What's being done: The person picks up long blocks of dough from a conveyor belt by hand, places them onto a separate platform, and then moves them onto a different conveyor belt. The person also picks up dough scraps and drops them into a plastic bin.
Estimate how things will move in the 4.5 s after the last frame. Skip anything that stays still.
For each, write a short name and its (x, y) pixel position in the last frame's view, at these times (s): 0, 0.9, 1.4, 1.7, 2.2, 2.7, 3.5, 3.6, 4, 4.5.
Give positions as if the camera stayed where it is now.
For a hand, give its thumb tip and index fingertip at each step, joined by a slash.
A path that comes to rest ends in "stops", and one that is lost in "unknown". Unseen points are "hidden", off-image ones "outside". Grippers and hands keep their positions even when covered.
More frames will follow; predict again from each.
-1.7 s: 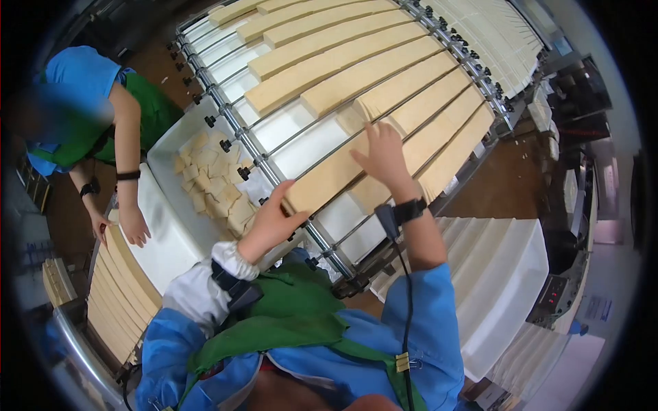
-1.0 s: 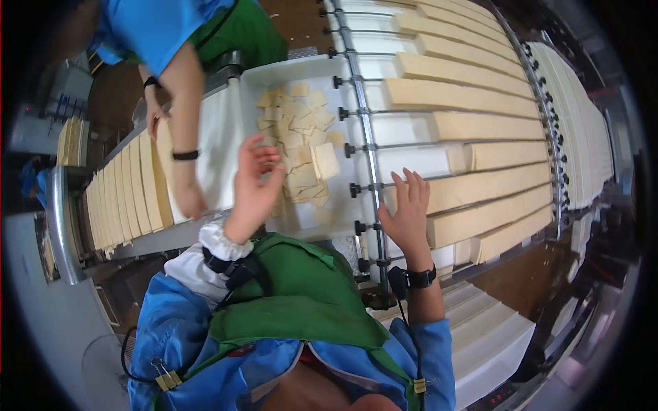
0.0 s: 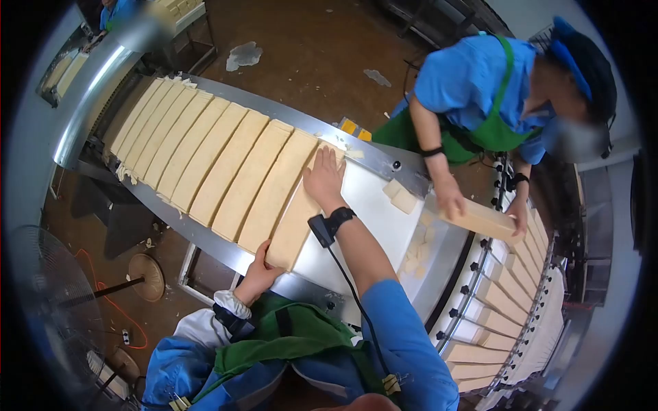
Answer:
long dough block: (299, 218) (359, 262) (439, 316) (458, 331) (463, 329) (474, 334) stops
small dough chunk: hidden hidden hidden hidden hidden (465, 330) (452, 371) (450, 370) (453, 369) hidden
left hand: (283, 270)/(268, 242) (316, 275)/(322, 238) (409, 317)/(426, 297) (455, 347)/(469, 326) (468, 342)/(476, 324) (469, 337)/(473, 321) (428, 314)/(436, 294) (418, 316)/(425, 299) (420, 319)/(425, 309) (380, 306)/(378, 291)
right hand: (307, 169)/(322, 149) (381, 277)/(412, 245) (460, 332)/(474, 319) (476, 338)/(483, 327) (487, 330)/(488, 339) (473, 341)/(475, 342) (454, 377)/(465, 375) (448, 377)/(460, 375) (452, 370)/(470, 375) (449, 333)/(467, 320)

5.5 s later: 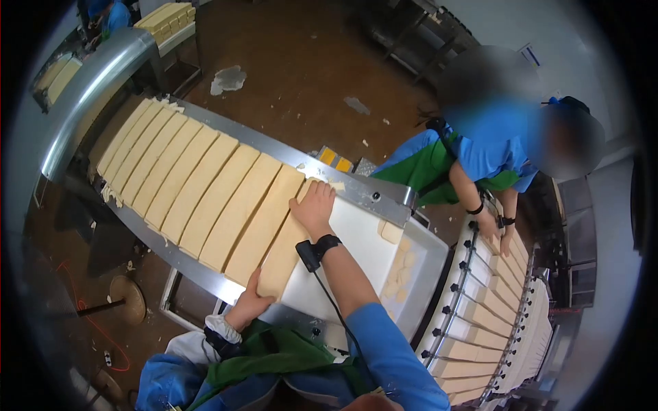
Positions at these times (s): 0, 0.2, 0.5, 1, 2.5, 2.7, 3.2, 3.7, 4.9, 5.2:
long dough block: (468, 351) (468, 351) (468, 351) (468, 351) (468, 351) (468, 351) (468, 351) (468, 351) (474, 355) (483, 359)
long dough block: (287, 245) (289, 248) (335, 274) (344, 292) (420, 405) (422, 403) (442, 405) (449, 403) stops
flat dough scrap: hidden hidden hidden hidden hidden hidden (426, 405) (432, 349) hidden hidden
left hand: (274, 300)/(258, 273) (278, 294)/(268, 269) (298, 306)/(296, 274) (311, 302)/(306, 279) outside/(420, 404) outside/(425, 402) (420, 409)/(430, 399) (428, 349)/(435, 333) (460, 363)/(461, 355) (462, 364)/(462, 355)
right hand: (296, 201)/(313, 186) (298, 200)/(318, 186) (365, 252)/(389, 245) (379, 299)/(385, 284) (457, 395)/(458, 401) (459, 398)/(461, 404) outside/(438, 404) (451, 388)/(465, 384) (481, 352)/(485, 361) (470, 356)/(480, 355)

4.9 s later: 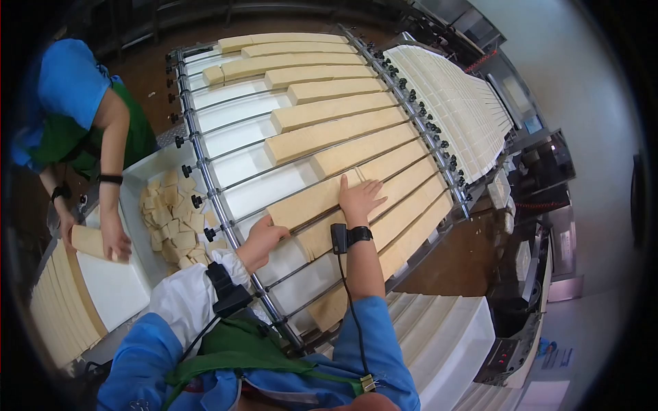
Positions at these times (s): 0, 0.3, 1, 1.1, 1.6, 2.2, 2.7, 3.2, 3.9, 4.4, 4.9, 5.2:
long dough block: (314, 200) (317, 200) (285, 225) (285, 225) (285, 225) (285, 225) (285, 225) (285, 225) hidden hidden hidden hidden
long dough block: (79, 290) (79, 290) (79, 290) (79, 290) (84, 292) (100, 279) (125, 267) (238, 198) (284, 179) stops
left hand: (289, 233)/(289, 219) (293, 232)/(294, 216) (110, 320)/(107, 311) (110, 334)/(101, 324) (104, 336)/(94, 324) (108, 327)/(91, 304) (115, 299)/(99, 281) (203, 231)/(188, 197) (210, 203)/(206, 182) (119, 281)/(112, 270) (112, 328)/(102, 321) (104, 338)/(90, 330)
right hand: (343, 178)/(373, 179) (308, 207)/(329, 189) (127, 285)/(121, 273) (101, 289)/(95, 275) (68, 266)/(64, 245) (89, 261)/(100, 232) (146, 254)/(134, 230) (275, 189)/(281, 162) (232, 207)/(240, 179) (165, 262)/(170, 232) (106, 298)/(97, 282) (64, 276)/(55, 258)

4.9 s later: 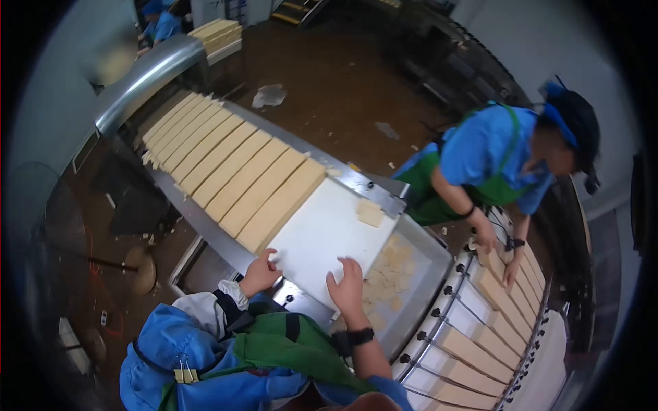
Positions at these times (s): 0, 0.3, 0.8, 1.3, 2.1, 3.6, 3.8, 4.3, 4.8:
long dough block: (283, 206) (278, 209) (279, 212) (316, 252) (408, 393) outside stops
square dough scrap: hidden hidden hidden hidden hidden (395, 394) (393, 376) (394, 360) hidden
left hand: (280, 271)/(274, 251) (254, 255)/(245, 228) (256, 246)/(255, 228) (276, 261)/(284, 235) (380, 397)/(397, 375) (396, 390)/(417, 379) (397, 372)/(416, 362) (396, 354)/(413, 341) (365, 315)/(368, 304)
right hand: (330, 274)/(340, 259) (292, 184)/(305, 166) (296, 171)/(313, 166) (341, 248)/(359, 253) (419, 409)/(440, 397) outside outside outside (394, 392)/(424, 395)

